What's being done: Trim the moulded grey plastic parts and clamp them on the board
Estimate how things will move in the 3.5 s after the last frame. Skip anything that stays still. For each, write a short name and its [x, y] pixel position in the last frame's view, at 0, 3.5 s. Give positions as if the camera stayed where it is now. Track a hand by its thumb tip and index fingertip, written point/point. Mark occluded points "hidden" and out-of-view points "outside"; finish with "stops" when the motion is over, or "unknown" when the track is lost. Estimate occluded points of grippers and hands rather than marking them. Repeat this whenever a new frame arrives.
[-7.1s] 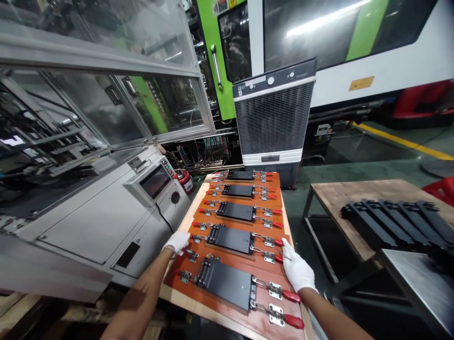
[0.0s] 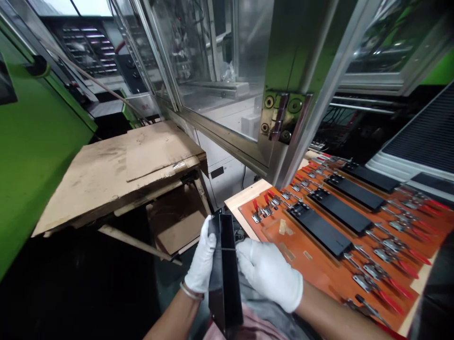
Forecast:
thin metal trimming tool: [231, 249] [220, 256]
right hand: [239, 254]/[243, 268] [234, 255]/[228, 262]

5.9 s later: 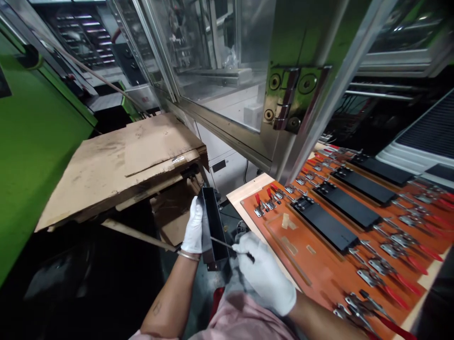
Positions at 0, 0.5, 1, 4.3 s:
thin metal trimming tool: [228, 246] [232, 246] [231, 253] [229, 265]
right hand: [243, 258]/[237, 266] [244, 260]/[237, 266] [244, 260]/[241, 271] [251, 267]/[239, 274]

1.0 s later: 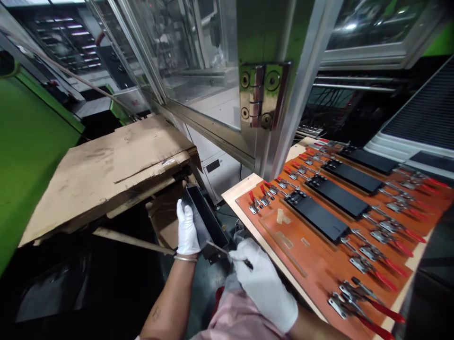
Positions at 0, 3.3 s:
thin metal trimming tool: [224, 251] [222, 264]
right hand: [238, 257]/[234, 268] [245, 264]/[232, 272]

